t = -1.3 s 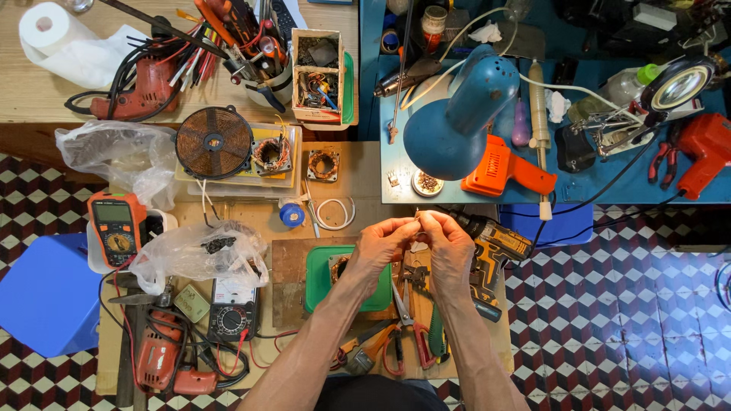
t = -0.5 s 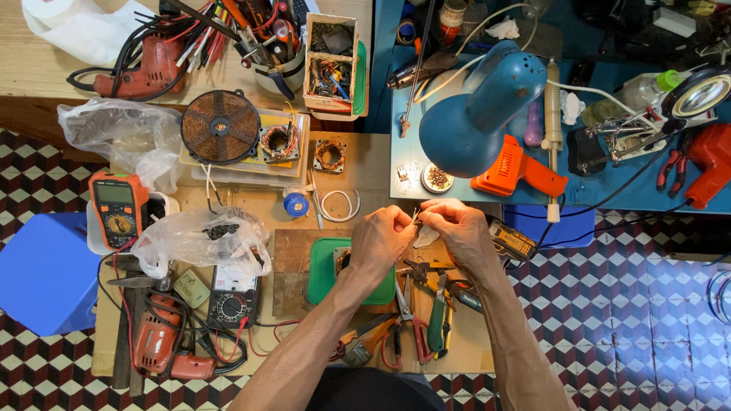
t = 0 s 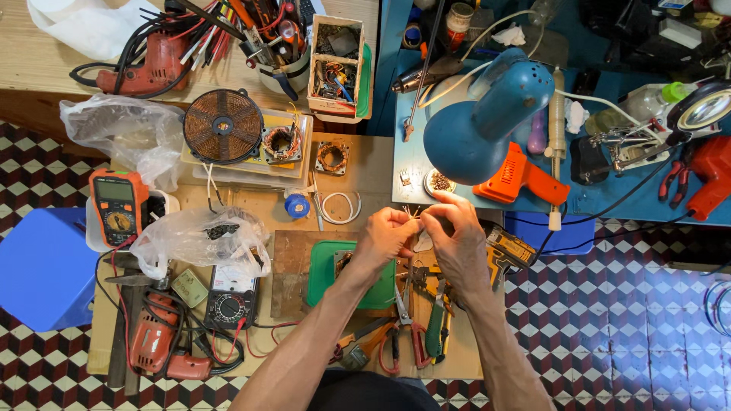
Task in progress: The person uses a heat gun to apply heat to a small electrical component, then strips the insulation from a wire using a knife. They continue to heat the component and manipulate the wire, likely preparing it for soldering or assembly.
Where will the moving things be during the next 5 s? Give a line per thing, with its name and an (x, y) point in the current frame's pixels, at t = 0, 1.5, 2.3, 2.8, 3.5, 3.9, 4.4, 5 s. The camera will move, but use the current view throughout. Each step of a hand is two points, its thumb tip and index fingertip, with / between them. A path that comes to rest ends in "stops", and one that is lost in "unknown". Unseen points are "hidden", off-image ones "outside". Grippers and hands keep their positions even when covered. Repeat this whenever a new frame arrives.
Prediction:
orange soldering gun: (514, 176) (514, 176) (514, 176) (507, 170) (501, 255) (492, 249) (492, 252) (497, 255)
bunch of thin yellow-orange wires: (407, 228) (407, 243) (418, 241) (414, 238) (403, 217) stops
left hand: (420, 221)/(413, 224) (423, 205)/(423, 212) (424, 202)/(423, 206) (421, 201)/(420, 204) (428, 197)/(428, 202) (427, 198)/(426, 203) (426, 200)/(426, 206) (428, 202)/(426, 210)
right hand: (426, 218)/(429, 212) (440, 219)/(446, 204) (520, 198)/(534, 178) (525, 176)/(527, 155) (467, 267)/(468, 254) (461, 259)/(462, 248) (462, 263)/(462, 251) (463, 269)/(464, 255)

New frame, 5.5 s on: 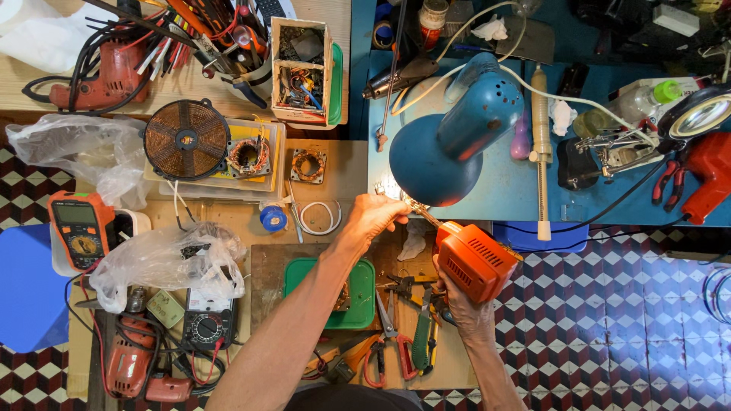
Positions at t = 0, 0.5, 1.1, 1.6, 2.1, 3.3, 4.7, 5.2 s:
bunch of thin yellow-orange wires: (380, 228) (381, 229) (381, 230) (381, 232) (379, 244) stops
right hand: (442, 277)/(443, 266) (441, 276)/(439, 264) (440, 269)/(441, 263) (440, 268)/(440, 263) (445, 280)/(436, 262) (440, 261)/(444, 255) (439, 257)/(444, 254) (446, 265)/(442, 263)

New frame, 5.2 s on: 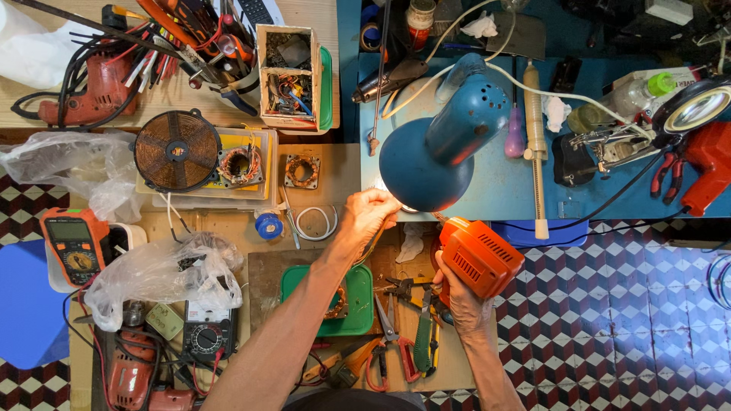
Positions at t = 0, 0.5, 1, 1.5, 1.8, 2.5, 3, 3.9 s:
bunch of thin yellow-orange wires: (373, 243) (379, 248) (378, 248) (378, 249) (378, 249) (377, 249) (390, 249) (391, 253)
left hand: (399, 202)/(397, 204) (398, 201)/(394, 203) (397, 205)/(394, 205) (398, 204)/(393, 205) (398, 204)/(394, 204) (397, 201)/(392, 204) (396, 203)/(395, 209) (385, 209)/(398, 212)

